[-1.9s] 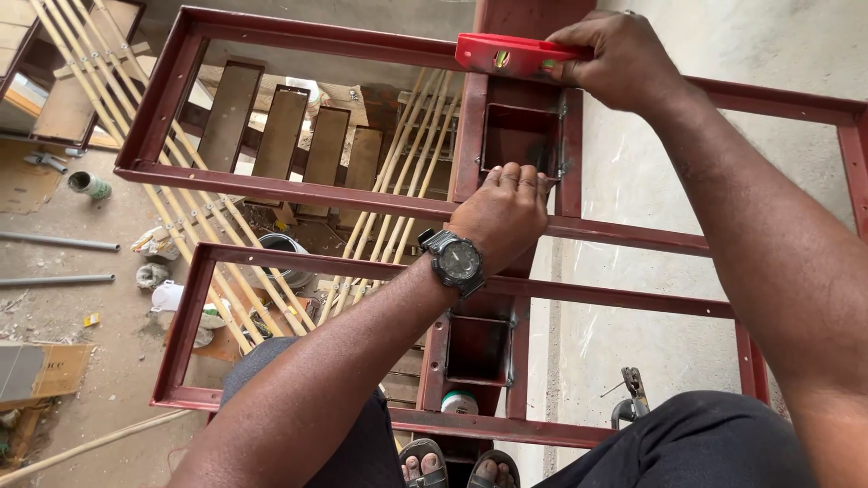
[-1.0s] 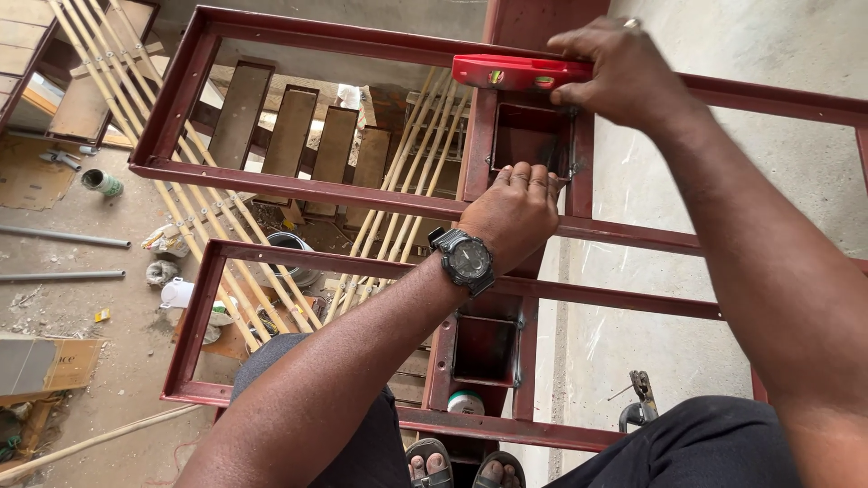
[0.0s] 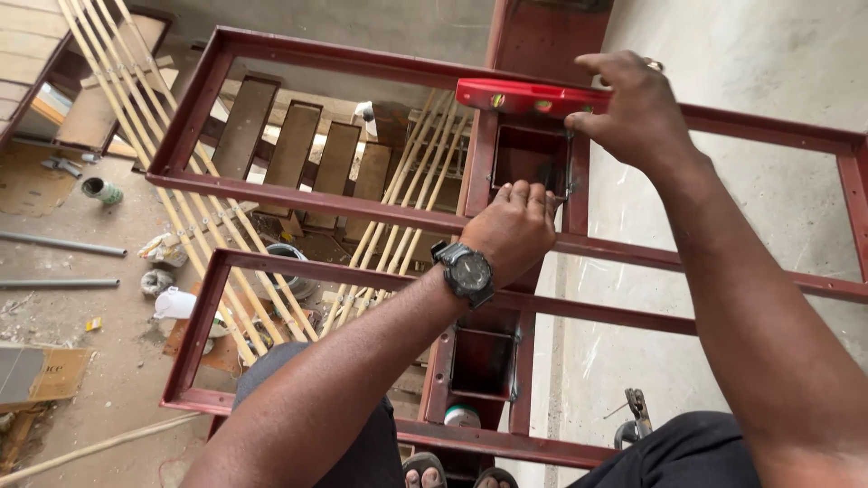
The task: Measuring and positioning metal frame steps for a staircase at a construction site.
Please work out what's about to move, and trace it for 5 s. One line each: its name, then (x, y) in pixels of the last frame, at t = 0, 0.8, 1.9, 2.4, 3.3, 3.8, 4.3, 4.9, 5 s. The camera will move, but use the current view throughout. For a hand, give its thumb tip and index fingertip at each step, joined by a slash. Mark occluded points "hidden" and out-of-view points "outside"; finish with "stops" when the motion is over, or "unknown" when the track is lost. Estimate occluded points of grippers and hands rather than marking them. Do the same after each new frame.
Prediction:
red spirit level: (533, 99) (541, 43) (631, 55) (622, 73) outside (704, 477) (620, 298) (533, 113) (518, 105)
left hand: (538, 215)/(539, 192) (529, 219)/(532, 195) (530, 219)/(535, 194) (528, 223)/(539, 194) (513, 229)/(521, 208) (521, 231)/(546, 203) (517, 225)/(522, 200) (530, 235)/(525, 210) (533, 256)/(522, 225)
right hand: (567, 124)/(583, 60) (560, 85)/(573, 67) (643, 78)/(638, 70) (639, 90)/(600, 94) (831, 321)/(849, 299) outside unknown

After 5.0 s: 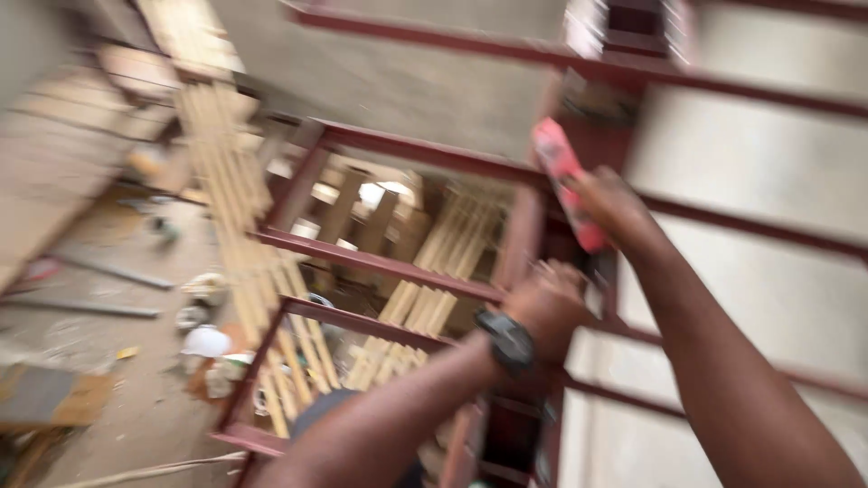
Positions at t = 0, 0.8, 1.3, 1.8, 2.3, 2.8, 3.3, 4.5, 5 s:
red spirit level: (568, 184) (481, 181) (551, 182) (459, 172) (768, 204) (563, 178) (569, 180) (594, 184) (594, 184)
left hand: (582, 328)/(572, 297) (556, 321)/(551, 297) (570, 304)/(569, 283) (574, 316)/(573, 299) (566, 301)/(577, 276) (567, 298)/(573, 274) (568, 300)/(575, 273) (569, 293)/(581, 266) (569, 293)/(579, 268)
right hand: (587, 201)/(574, 191) (498, 184)/(499, 187) (555, 177)/(585, 178) (466, 170)/(473, 175) (766, 218)/(784, 215) (600, 182)/(598, 173) (615, 185)/(622, 155) (607, 262)/(602, 270) (603, 260)/(600, 271)

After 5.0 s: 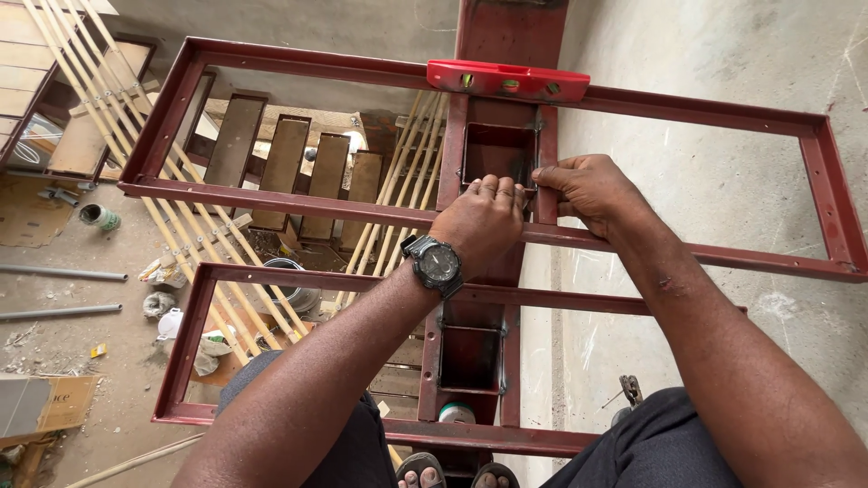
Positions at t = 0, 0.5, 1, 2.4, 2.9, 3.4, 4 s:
left hand: (506, 211)/(513, 183) (506, 211)/(515, 183) (508, 211)/(514, 184) (504, 214)/(514, 184) (517, 210)/(515, 190) (482, 221)/(489, 185) (487, 221)/(510, 189)
right hand: (538, 171)/(537, 184) (539, 170)/(538, 182) (539, 170)/(538, 182) (540, 171)/(541, 183) (556, 160)/(561, 172) outside outside

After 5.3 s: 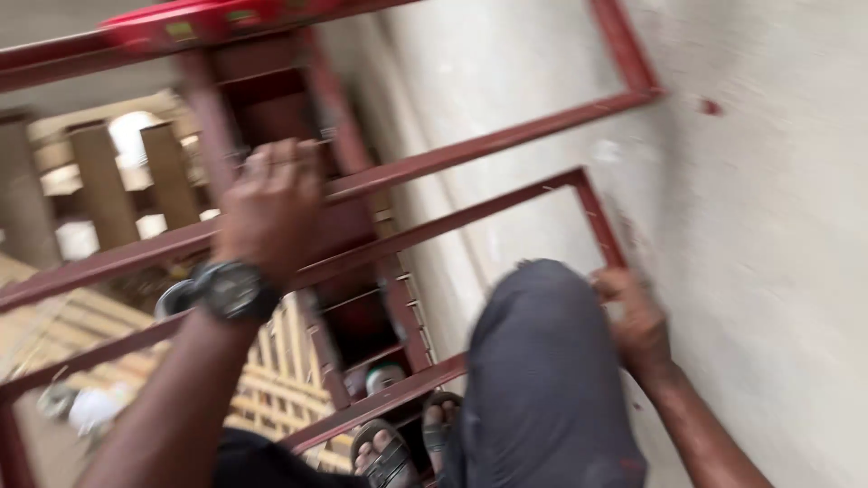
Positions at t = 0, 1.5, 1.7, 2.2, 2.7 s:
green and white tape measure: (384, 378) (384, 378) (384, 378) (403, 368) hidden
maroon rectangular metal step frame: (271, 111) (305, 128) (302, 110) (293, 110) (294, 108)
left hand: (299, 192)/(300, 147) (328, 160)/(318, 134) (335, 157)/(329, 132) (331, 164)/(321, 141) (328, 169)/(323, 137)

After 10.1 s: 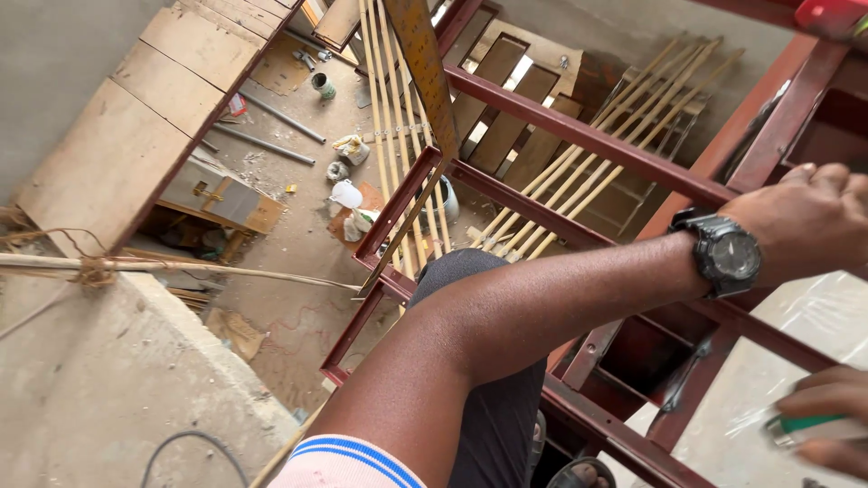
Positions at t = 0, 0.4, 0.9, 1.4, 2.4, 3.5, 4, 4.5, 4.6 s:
green and white tape measure: (811, 427) (783, 441) (769, 446) (775, 437) (818, 410) hidden hidden (857, 349) (807, 350)
maroon rectangular metal step frame: (821, 136) (798, 144) (804, 147) (806, 145) (820, 142) (837, 135) (835, 125) (813, 124) (807, 125)
left hand: (832, 226)/(825, 206) (834, 246)/(834, 225) (831, 233)/(837, 210) (832, 225)/(839, 205) (851, 226)/(860, 193) outside (843, 198)/outside (779, 211)/(809, 179) (765, 219)/(799, 186)
right hand: (795, 440)/(785, 406) (762, 454)/(755, 425) (745, 468)/(745, 444) (746, 457)/(747, 430) (779, 414)/(797, 399) unknown

